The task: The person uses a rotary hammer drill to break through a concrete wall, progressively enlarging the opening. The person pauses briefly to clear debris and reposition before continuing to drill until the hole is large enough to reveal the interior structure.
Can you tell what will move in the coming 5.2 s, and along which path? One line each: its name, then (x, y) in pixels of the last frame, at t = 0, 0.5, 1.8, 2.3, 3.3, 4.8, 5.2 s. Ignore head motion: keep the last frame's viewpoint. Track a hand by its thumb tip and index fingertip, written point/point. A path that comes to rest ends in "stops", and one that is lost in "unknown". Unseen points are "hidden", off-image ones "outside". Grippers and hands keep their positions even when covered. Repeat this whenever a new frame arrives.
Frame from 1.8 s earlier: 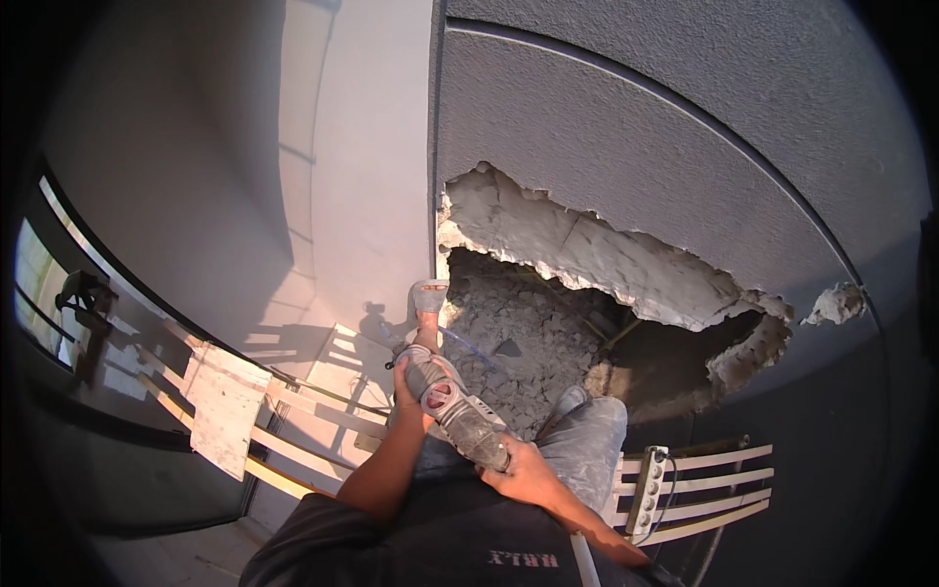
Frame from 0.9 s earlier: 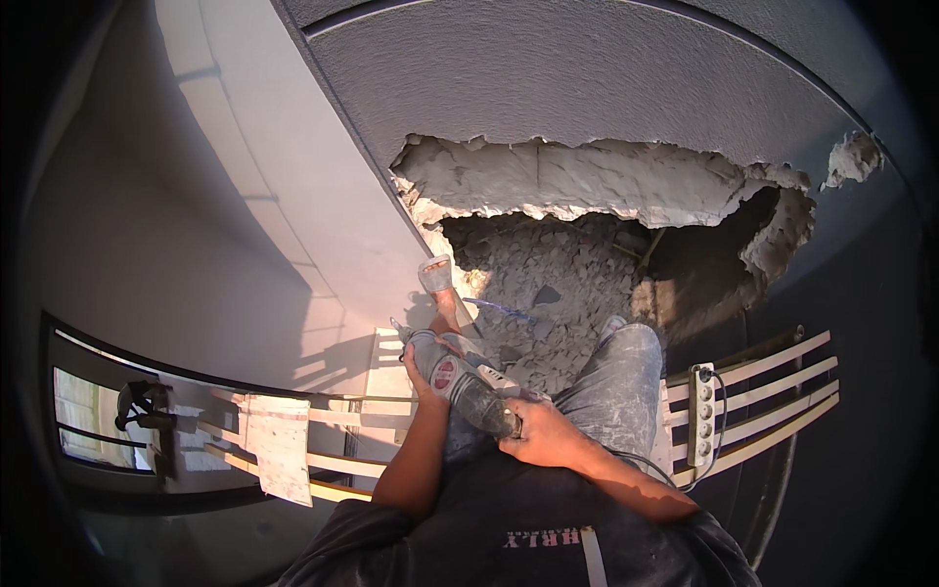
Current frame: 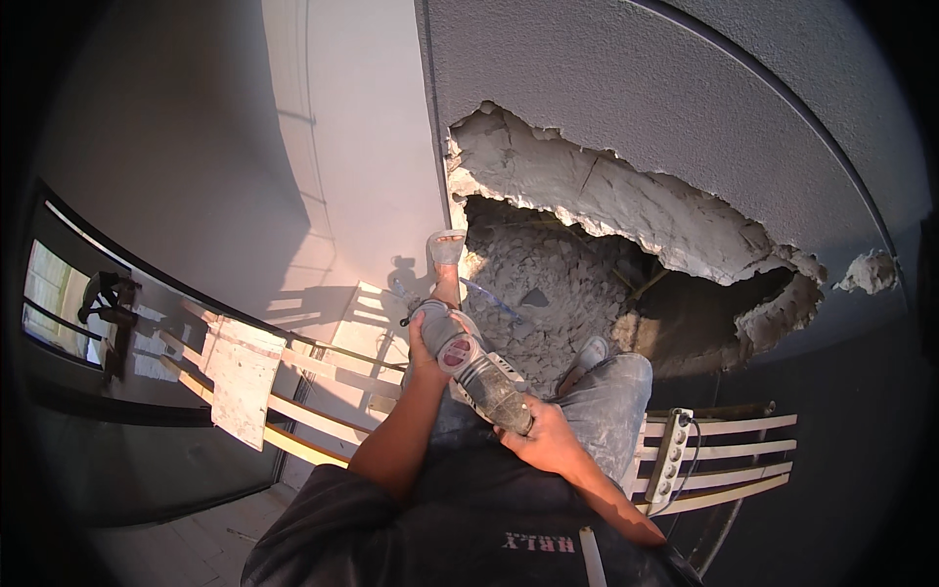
gray and red rotary hammer drill: (469, 367) (468, 367) (498, 324) (485, 240) (494, 233) (512, 253) (506, 249)
left hand: (418, 313)/(449, 314) (418, 311)/(446, 312) (476, 247)/(507, 253) unknown
right hand: (499, 433)/(500, 408) (493, 436)/(497, 408) (501, 429)/(528, 385) (487, 335)/(512, 305) (497, 320)/(519, 297) (505, 362)/(531, 322) (498, 350)/(522, 316)

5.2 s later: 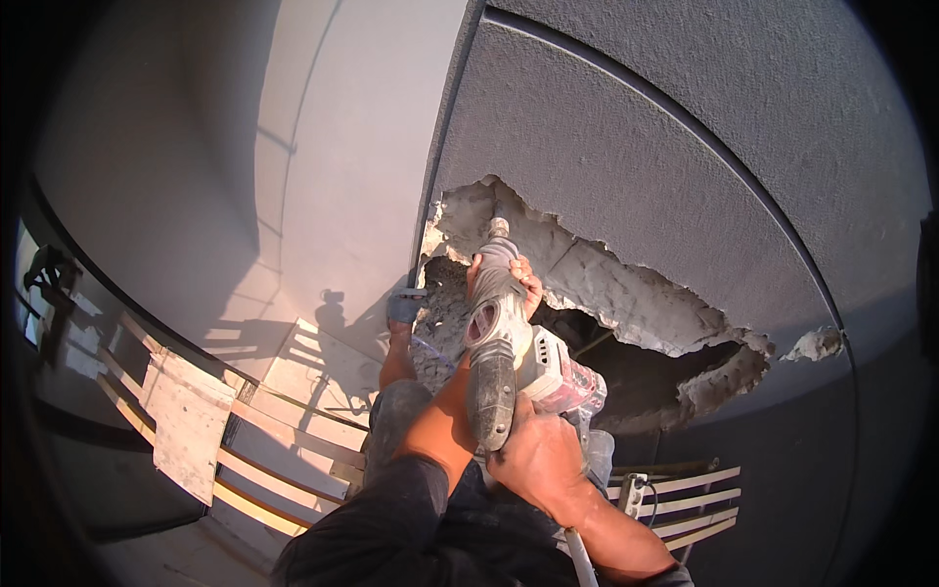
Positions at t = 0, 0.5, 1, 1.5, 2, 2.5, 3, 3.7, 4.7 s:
gray and red rotary hammer drill: (496, 338) (495, 328) (503, 385) (504, 345) (482, 338) (491, 389) (462, 347) (444, 314) (450, 313)
left hand: (470, 260)/(509, 265) (472, 250)/(511, 256) (475, 306)/(516, 314) (481, 280)/(517, 288) (468, 277)/(500, 286) (471, 310)/(504, 322) (426, 257)/(468, 260) (416, 236)/(443, 244) (413, 224)/(437, 227)
right hand: (493, 442)/(517, 410) (494, 434)/(518, 395) (499, 480)/(530, 438) (505, 430)/(530, 404) (477, 417)/(500, 398) (492, 476)/(517, 445) (468, 454)/(485, 426) (439, 399)/(453, 384) (450, 393)/(463, 374)

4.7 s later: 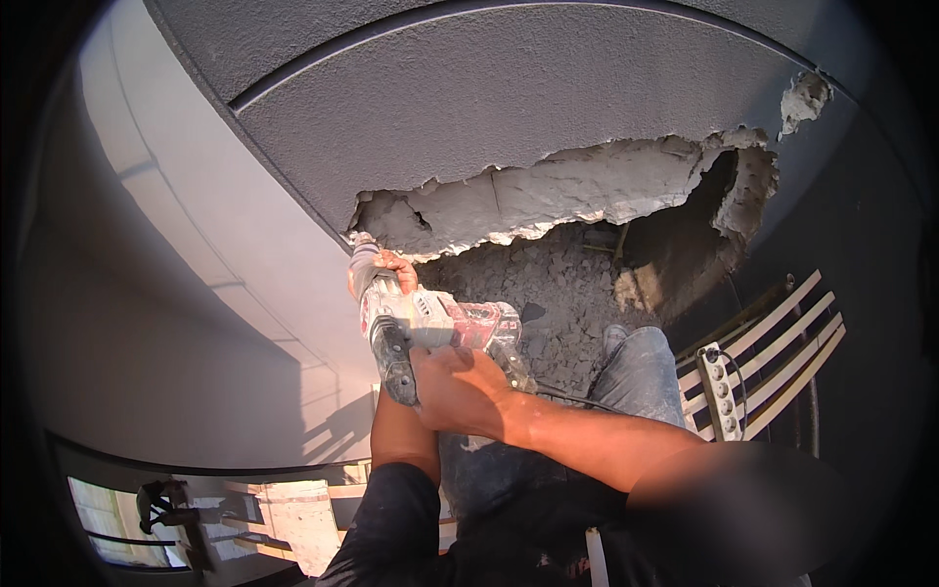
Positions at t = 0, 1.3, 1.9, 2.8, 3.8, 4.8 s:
gray and red rotary hammer drill: (405, 316) (515, 385) (520, 367) (501, 358) (470, 336) (414, 309)
left hand: (345, 264)/(366, 251) (418, 289)/(469, 290) (422, 277)/(454, 274) (410, 262)/(431, 262) (385, 240)/(408, 241) (350, 228)/(389, 237)
right hand: (422, 389)/(424, 366) (573, 489)/(570, 458) (568, 474)/(566, 450) (545, 473)/(543, 455) (519, 469)/(520, 438) (463, 436)/(459, 397)

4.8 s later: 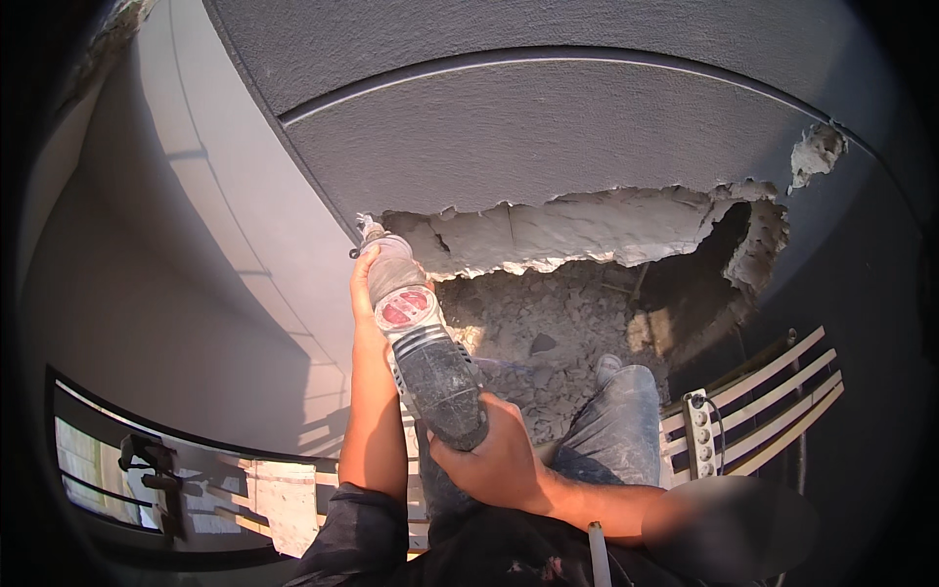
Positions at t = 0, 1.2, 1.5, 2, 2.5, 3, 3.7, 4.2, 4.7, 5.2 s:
gray and red rotary hammer drill: (415, 326) (484, 370) (454, 342) (405, 328) (505, 384) (470, 389) (426, 377) (418, 350) (439, 383) (423, 356)
left hand: (373, 249)/(406, 262) (422, 284)/(442, 287) (399, 258)/(414, 260) (371, 249)/(401, 257) (462, 323)/(478, 328) (421, 318)/(457, 317) (377, 315)/(408, 302) (384, 292)/(415, 295) (398, 319)/(432, 320) (389, 303)/(417, 303)
right hand: (435, 435)/(438, 403) (510, 477)/(510, 459) (473, 434)/(477, 427) (419, 425)/(427, 396) (528, 454)/(526, 441) (507, 464)/(508, 441) (448, 457)/(451, 431) (429, 419)/(439, 390) (467, 469)/(479, 438) (440, 427)/(451, 396)

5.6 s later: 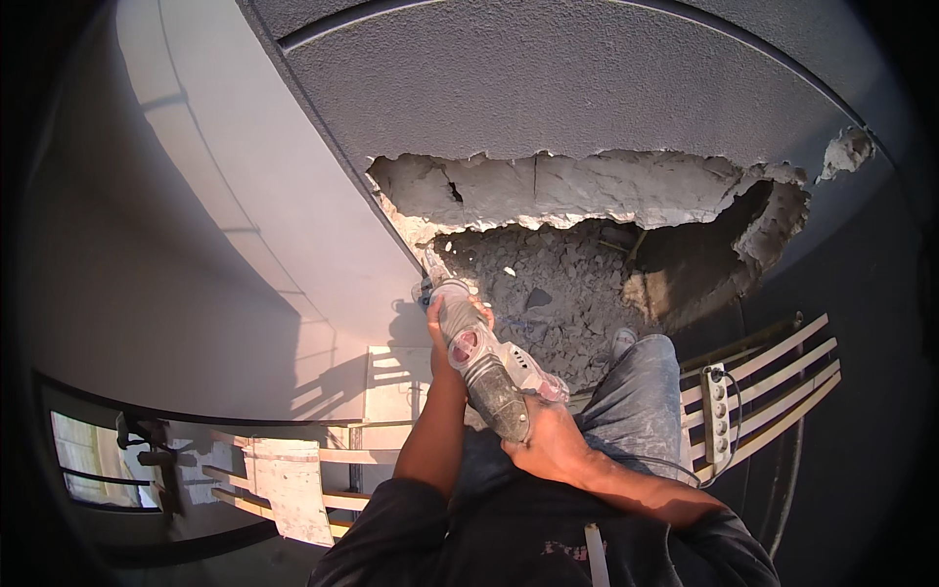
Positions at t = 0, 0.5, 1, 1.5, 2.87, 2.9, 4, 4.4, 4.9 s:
gray and red rotary hammer drill: (478, 360) (434, 322) (425, 294) (518, 371) (491, 421) (491, 421) (483, 423) stops
left hand: (435, 301)/(469, 303) (399, 273)/(431, 277) (404, 255)/(430, 261) (464, 315)/(493, 317) (422, 384)/(450, 377) (423, 383)/(452, 376) (420, 386)/(446, 379) stops
right hand: (506, 439)/(519, 408) (445, 397)/(454, 365) (432, 359)/(439, 340) (562, 447)/(564, 414) (551, 472)/(542, 443) (551, 471)/(543, 442) (533, 478)/(540, 446) (524, 479)/(528, 444) (533, 478)/(535, 447)

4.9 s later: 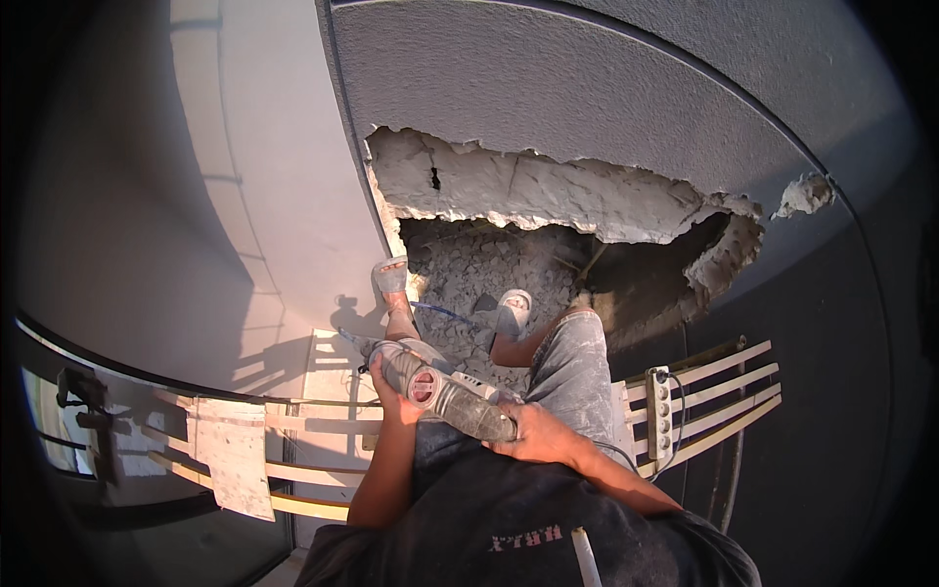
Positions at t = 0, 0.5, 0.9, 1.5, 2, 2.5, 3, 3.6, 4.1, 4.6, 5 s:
gray and red rotary hammer drill: (436, 392) (434, 390) (438, 386) (435, 386) (421, 387) (421, 382) (417, 382) (419, 377) (426, 382) (550, 370) (723, 392)
left hand: (377, 353)/(405, 353) (374, 354)/(401, 351) (376, 353)/(406, 350) (374, 354)/(404, 350) (367, 352)/(389, 350) (366, 349)/(385, 346) (361, 349)/(381, 346) (366, 348)/(387, 344) (366, 349)/(396, 338) (471, 273)/(505, 285) (700, 277)/(704, 297)
right hand: (489, 446)/(490, 418) (492, 441)/(492, 417) (495, 436)/(492, 413) (490, 434)/(492, 410) (483, 436)/(485, 407) (483, 431)/(482, 405) (478, 430)/(480, 409) (475, 427)/(475, 401) (481, 432)/(475, 411) (609, 484)/(605, 440) (712, 505)/(713, 477)

